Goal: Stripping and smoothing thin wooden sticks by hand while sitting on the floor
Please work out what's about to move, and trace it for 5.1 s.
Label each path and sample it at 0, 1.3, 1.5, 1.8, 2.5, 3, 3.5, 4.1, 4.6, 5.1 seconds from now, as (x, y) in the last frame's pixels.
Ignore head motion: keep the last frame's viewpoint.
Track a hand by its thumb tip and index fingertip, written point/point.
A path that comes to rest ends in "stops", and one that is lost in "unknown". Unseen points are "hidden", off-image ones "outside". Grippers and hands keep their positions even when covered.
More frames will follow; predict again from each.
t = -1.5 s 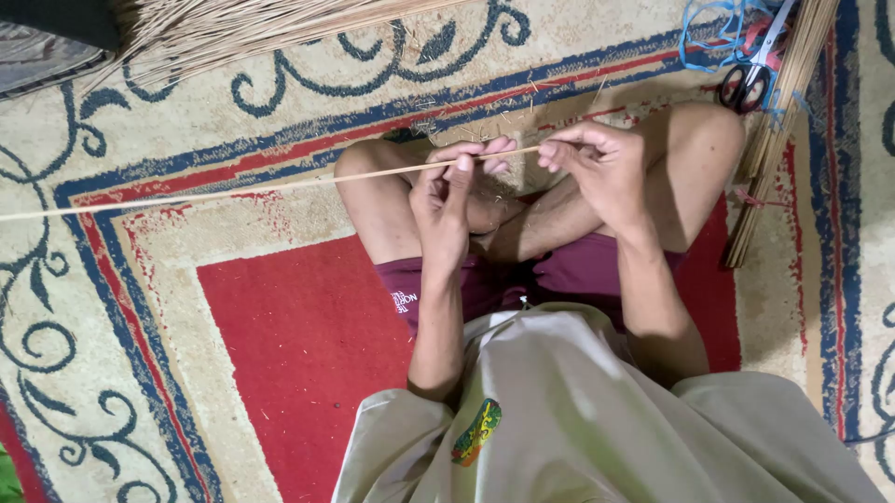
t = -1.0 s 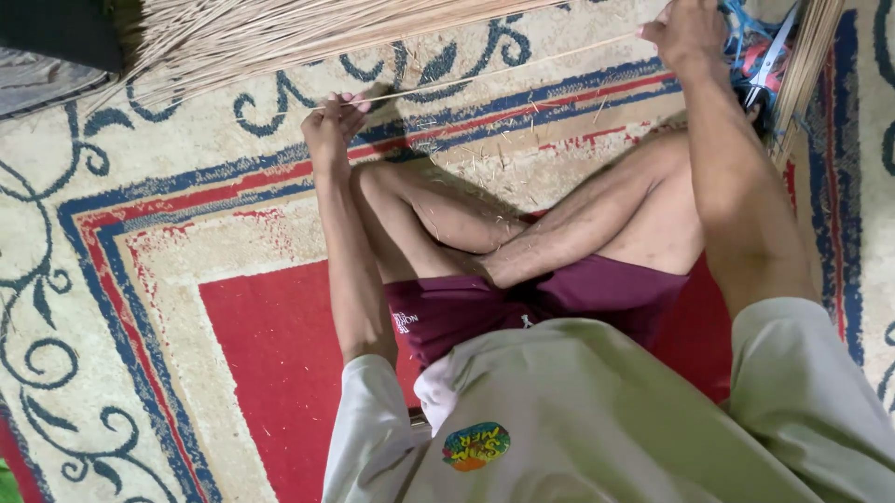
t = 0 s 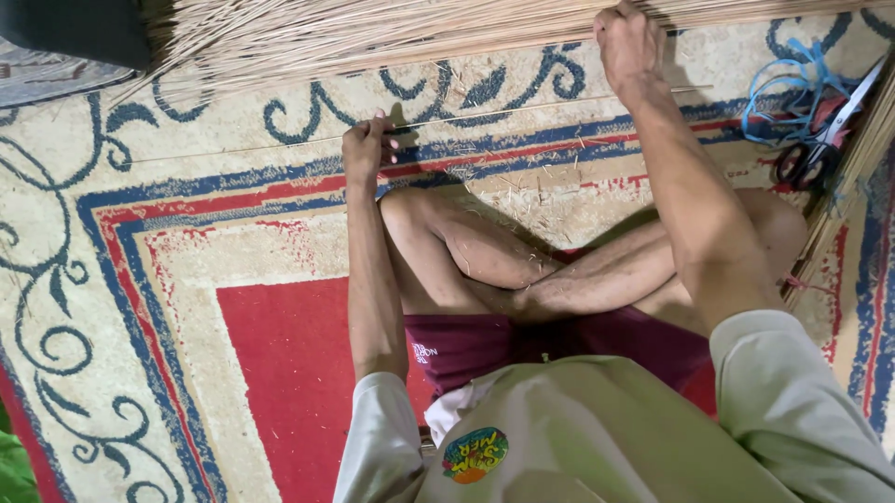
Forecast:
thin wooden stick: hidden (604, 151) (622, 171) (649, 189) (661, 195) (661, 193) (665, 201) (653, 200) (665, 197) (662, 208)
left hand: (380, 112)/(394, 129) (391, 187)/(428, 179) (438, 186)/(480, 180) (450, 200)/(484, 188) (460, 259)/(469, 244) (469, 264)/(458, 241) (461, 251)/(468, 243) (422, 266)/(430, 233) (473, 264)/(481, 262) (462, 260)/(472, 255)
right hand: (606, 33)/(599, 37) (581, 144)/(566, 139) (549, 166)/(533, 167) (547, 184)/(532, 190) (608, 185)/(592, 195) (593, 190)/(582, 199) (596, 199)/(576, 207) (598, 187)/(591, 196) (527, 231)/(507, 228) (491, 254)/(491, 255)

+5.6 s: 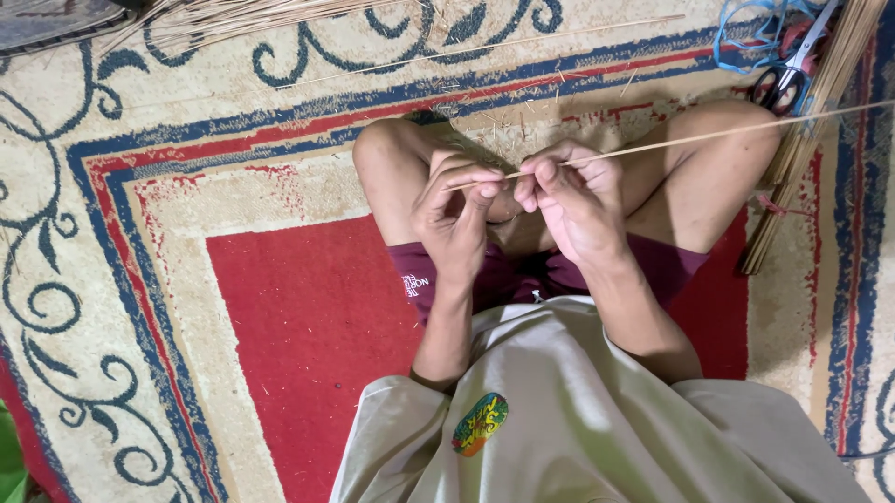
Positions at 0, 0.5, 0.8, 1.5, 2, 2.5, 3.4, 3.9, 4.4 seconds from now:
thin wooden stick: (671, 142) (643, 151) (638, 138) (634, 136) (636, 133) (629, 142) (628, 140) (623, 150) (626, 157)
left hand: (495, 180)/(501, 174) (479, 154)/(491, 156) (491, 159)/(500, 149) (488, 173)/(496, 172) (489, 182)/(502, 185) (500, 190)/(488, 170) (431, 170)/(456, 192) (482, 170)/(479, 186) (453, 161)/(454, 168)
right hand: (540, 163)/(522, 168) (561, 150)/(540, 124) (568, 141)/(548, 116) (568, 145)/(546, 129) (559, 152)/(540, 135) (561, 152)/(546, 135) (582, 146)/(560, 146) (569, 160)/(552, 156) (569, 158)/(553, 152)

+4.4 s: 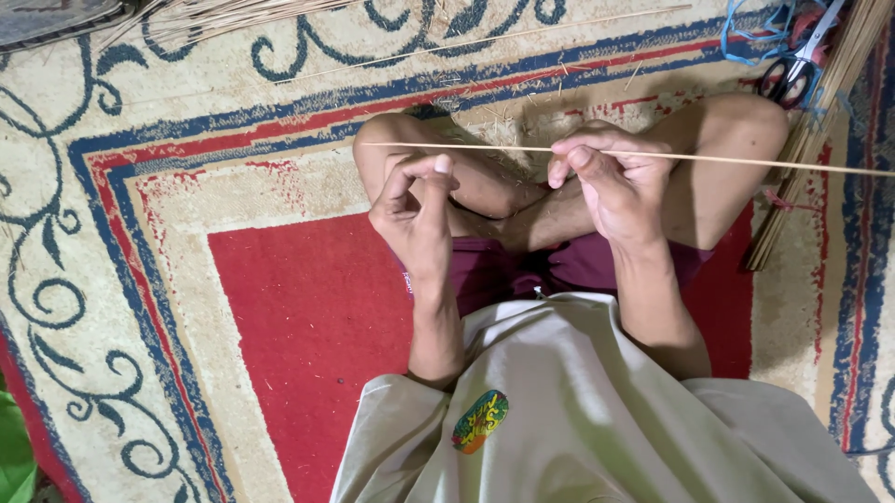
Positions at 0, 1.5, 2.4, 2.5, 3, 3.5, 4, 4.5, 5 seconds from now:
thin wooden stick: (629, 154) (665, 138) (648, 151) (648, 150) (656, 148) (664, 152) (667, 163) (672, 171) (664, 196)
left hand: (452, 157)/(453, 164) (465, 185)/(477, 183) (455, 174)/(470, 183) (453, 177)/(469, 180) (465, 178)/(484, 178) (483, 183)/(498, 181) (484, 186)/(500, 186) (488, 193)/(503, 189) (455, 179)/(475, 182)
right hand: (571, 154)/(555, 148) (535, 174)/(521, 175) (517, 177)/(516, 175) (514, 177)/(515, 172) (505, 184)/(506, 179) (504, 195)/(510, 189) (507, 227)/(503, 205) (524, 199)/(515, 202) (505, 194)/(502, 196)

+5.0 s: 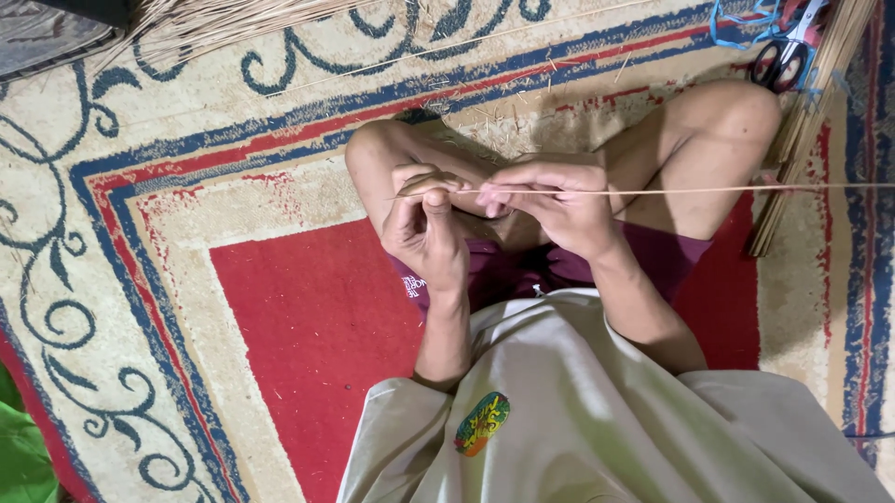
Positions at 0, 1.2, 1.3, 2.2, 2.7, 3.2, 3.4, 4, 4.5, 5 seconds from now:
thin wooden stick: (646, 191) (605, 161) (600, 165) (545, 166) (527, 164) (516, 161) (491, 171) (500, 170) (506, 171) (503, 177)
left hand: (435, 187)/(457, 188) (460, 169)/(493, 166) (484, 171)/(516, 170) (463, 171)/(495, 173) (463, 163)/(495, 169) (445, 157)/(478, 156) (469, 164)/(502, 168) (442, 170)/(475, 167) (443, 173)/(474, 182) (463, 174)/(490, 184)
right hand: (488, 197)/(486, 200) (563, 146)/(548, 113) (555, 157)/(543, 127) (569, 141)/(548, 118) (600, 125)/(577, 86) (595, 120)/(578, 104) (574, 130)/(562, 112) (593, 137)/(571, 119) (600, 130)/(578, 107) (592, 147)/(564, 122)

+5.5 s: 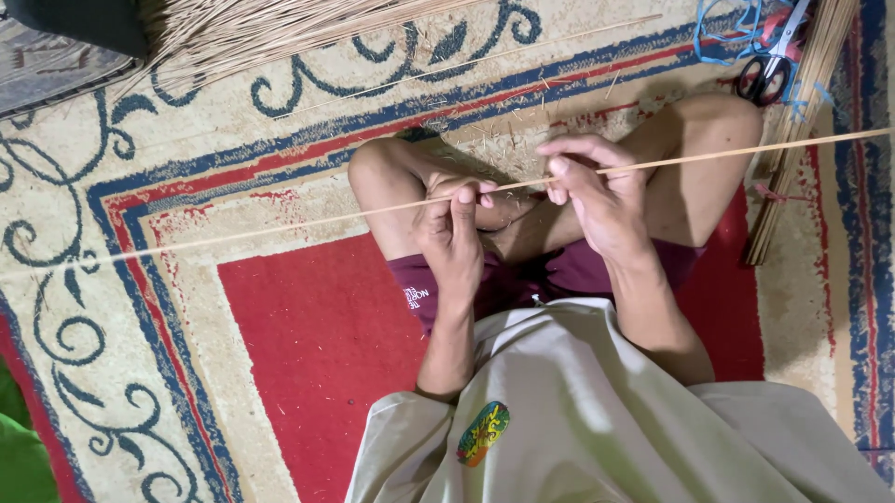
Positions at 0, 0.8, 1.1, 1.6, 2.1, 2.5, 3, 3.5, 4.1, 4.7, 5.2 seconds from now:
thin wooden stick: (468, 194) (447, 194) (443, 192) (448, 195) (450, 198) (451, 193) (448, 194) (430, 211) (434, 207) (447, 189) (428, 194)
left hand: (467, 183)/(489, 189) (455, 180)/(490, 187) (451, 178)/(488, 181) (441, 185)/(476, 188) (457, 185)/(485, 185) (432, 185)/(464, 194) (427, 189)/(458, 188) (453, 199)/(476, 190) (465, 199)/(492, 186) (435, 188)/(463, 181) (435, 183)/(460, 180)
right hand: (555, 165)/(541, 147) (571, 150)/(537, 135) (577, 147)/(544, 143) (554, 161)/(536, 151) (523, 187)/(520, 177) (573, 164)/(533, 165) (554, 158)/(536, 161) (566, 161)/(541, 153) (514, 187)/(513, 200) (570, 171)/(546, 123) (531, 180)/(528, 195)

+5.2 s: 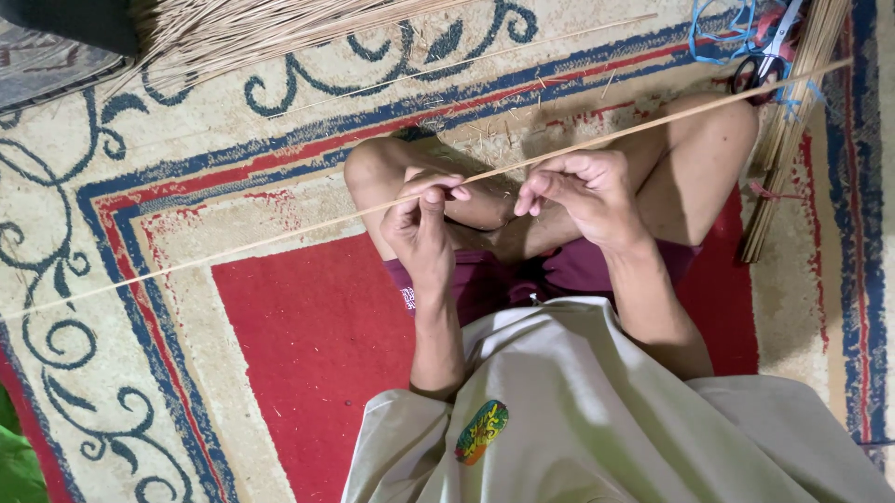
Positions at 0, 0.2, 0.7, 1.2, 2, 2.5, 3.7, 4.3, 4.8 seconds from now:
thin wooden stick: (427, 193) (426, 189) (406, 211) (422, 208) (419, 207) (424, 206) (438, 197) (446, 191) (447, 180)
left hand: (434, 182)/(458, 178) (415, 186)/(440, 179) (451, 190)/(469, 184) (452, 196)/(469, 185) (443, 196)/(466, 190) (454, 194)/(477, 190) (454, 187)/(479, 175) (471, 184)/(472, 175) (472, 183)/(464, 173)
right hand: (529, 179)/(526, 194) (581, 142)/(576, 148) (505, 165)/(493, 177) (502, 181)/(491, 184) (488, 197)/(488, 199) (491, 209)/(492, 202) (506, 186)/(502, 189) (540, 156)/(516, 156) (578, 137)/(556, 139)

